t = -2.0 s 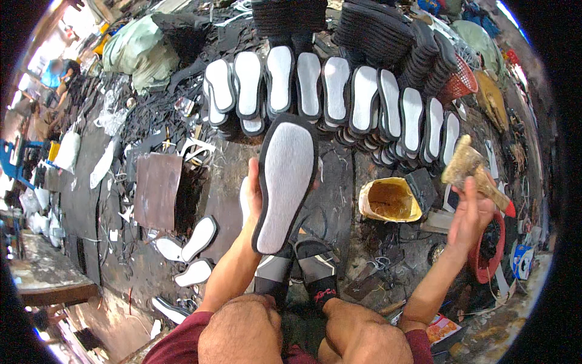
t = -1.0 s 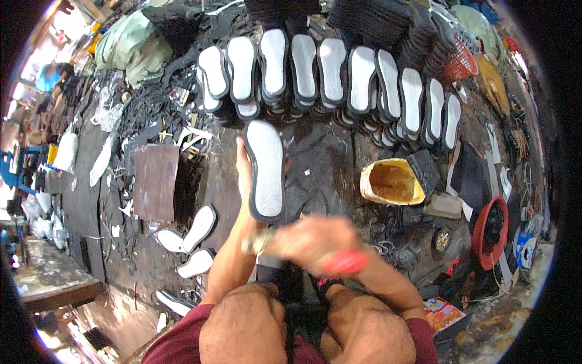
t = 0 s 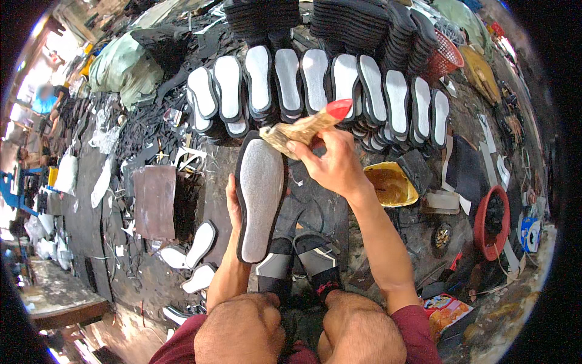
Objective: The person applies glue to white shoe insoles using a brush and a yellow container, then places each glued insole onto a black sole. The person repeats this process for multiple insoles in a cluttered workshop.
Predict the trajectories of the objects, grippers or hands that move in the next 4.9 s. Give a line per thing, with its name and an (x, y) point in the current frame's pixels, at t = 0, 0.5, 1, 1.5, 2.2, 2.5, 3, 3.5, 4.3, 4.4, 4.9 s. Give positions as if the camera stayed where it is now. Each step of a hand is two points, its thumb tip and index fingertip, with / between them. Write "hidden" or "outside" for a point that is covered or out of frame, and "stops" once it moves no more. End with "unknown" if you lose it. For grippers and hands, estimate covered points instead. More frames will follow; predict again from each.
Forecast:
glue brush with red-tipped handle: (306, 127) (333, 233) (430, 223) (385, 182) (447, 171) (329, 140) (321, 196) (289, 142) (414, 220) (435, 225) (396, 184)
black sole with white insole: (260, 196) (251, 181) (290, 76) stops
black sole with white insole: (237, 204) (237, 204) (237, 204) (245, 210) (261, 187) (281, 182) (255, 181) (279, 189) (289, 182) (317, 153) (328, 82)
black sole with white insole: hidden hidden (256, 191) (256, 191) (256, 191) (256, 191) (256, 191) (256, 191) (256, 191) (256, 191) (263, 200)
left hand: (227, 175)/(265, 163) (222, 159)/(252, 151) (220, 100)/(243, 98) (246, 215)/(226, 201) (231, 157)/(276, 151) (250, 151)/(290, 149) (229, 150)/(258, 141) (239, 166)/(277, 150) (251, 156)/(291, 157) (276, 119)/(318, 123) (266, 208)/(245, 192)
right hand: (293, 146)/(297, 132) (315, 248)/(320, 233) (413, 224)/(425, 214) (384, 182)/(390, 178) (434, 178)/(444, 163) (302, 167)/(309, 151) (287, 211)/(285, 204) (279, 158)/(286, 144) (386, 227)/(398, 214) (417, 224)/(430, 214) (391, 189)/(397, 183)

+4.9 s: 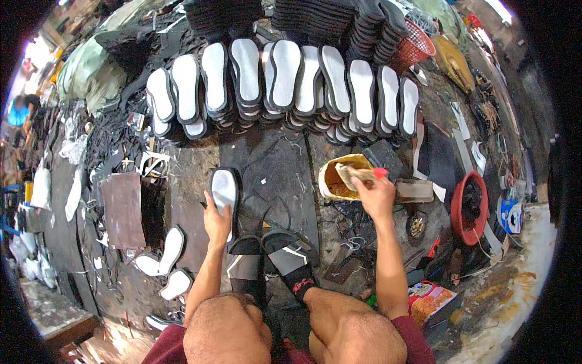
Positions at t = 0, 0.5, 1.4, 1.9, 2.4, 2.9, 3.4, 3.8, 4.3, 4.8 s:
glue brush with red-tipped handle: (360, 174) (383, 215) (244, 239) (257, 237) (279, 129) (407, 220) (408, 232) (375, 179) (380, 206) (430, 160)
black sole with white insole: (224, 200) (212, 180) (224, 182) (220, 186) (229, 194) (274, 180) (310, 74) stops
black sole with white insole: (171, 250) (171, 250) (171, 250) (171, 250) (171, 250) (171, 250) (171, 250) (159, 236) (261, 204) (222, 185)
left hand: (228, 208)/(206, 193) (200, 160)/(224, 142) (199, 142)/(233, 140) (187, 157)/(222, 145) (195, 169)/(233, 157) (232, 149)/(279, 150) (179, 214)/(170, 204) (166, 242)/(158, 231) (270, 215)/(261, 190) (195, 154)/(232, 146)
right hand: (354, 180)/(362, 173) (373, 217)/(381, 213) (239, 244)/(230, 236) (242, 249)/(240, 236) (257, 144)/(267, 130) (389, 221)/(402, 210) (393, 236)/(407, 224) (367, 181)/(371, 177) (374, 207)/(378, 204) (415, 164)/(425, 151)

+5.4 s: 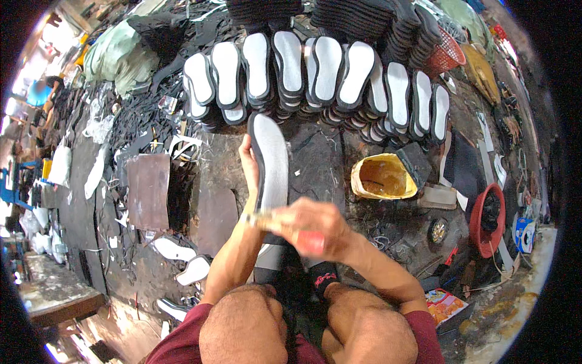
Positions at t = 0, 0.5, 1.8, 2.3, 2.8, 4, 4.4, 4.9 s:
glue brush with red-tipped handle: (286, 231) (292, 206) (332, 177) (419, 125) (388, 96) (402, 174) (420, 220) (354, 164)
black sole with white insole: (270, 170) (272, 172) (259, 155) (404, 93) (370, 70) (378, 78) stops
black sole with white insole: (193, 270) (193, 270) (193, 270) (193, 270) (194, 272) (251, 204) (234, 181) (258, 172)
left hand: (241, 135)/(273, 133) (236, 146)/(276, 137) (220, 132)/(242, 119) (250, 183)/(236, 166) (190, 268)/(196, 266) (254, 208)/(232, 190) (236, 166)/(255, 146) (231, 145)/(276, 133)
right hand: (279, 230)/(271, 219) (287, 213)/(287, 202) (317, 192)/(332, 161) (391, 120)/(427, 117) (360, 100)/(390, 92) (396, 174)/(399, 173) (417, 220)/(420, 220) (334, 183)/(346, 151)

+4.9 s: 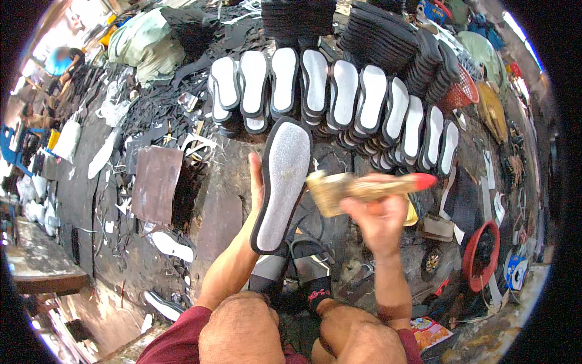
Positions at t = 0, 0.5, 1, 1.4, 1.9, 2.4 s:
glue brush with red-tipped handle: (368, 188) (298, 199) (286, 247) (315, 126) (292, 244) (308, 189)
black sole with white insole: (282, 185) (284, 185) (263, 186) (292, 199) (251, 179) (268, 155)
left hand: (250, 153)/(295, 148) (257, 144)/(290, 147) (227, 151)/(262, 141) (258, 170)/(287, 166) (221, 150)/(251, 138) (217, 137)/(227, 118)
right hand: (347, 204)/(362, 175) (287, 205)/(286, 197) (280, 255)/(281, 238) (305, 136)/(312, 126) (281, 261)/(283, 249) (271, 228)/(312, 170)

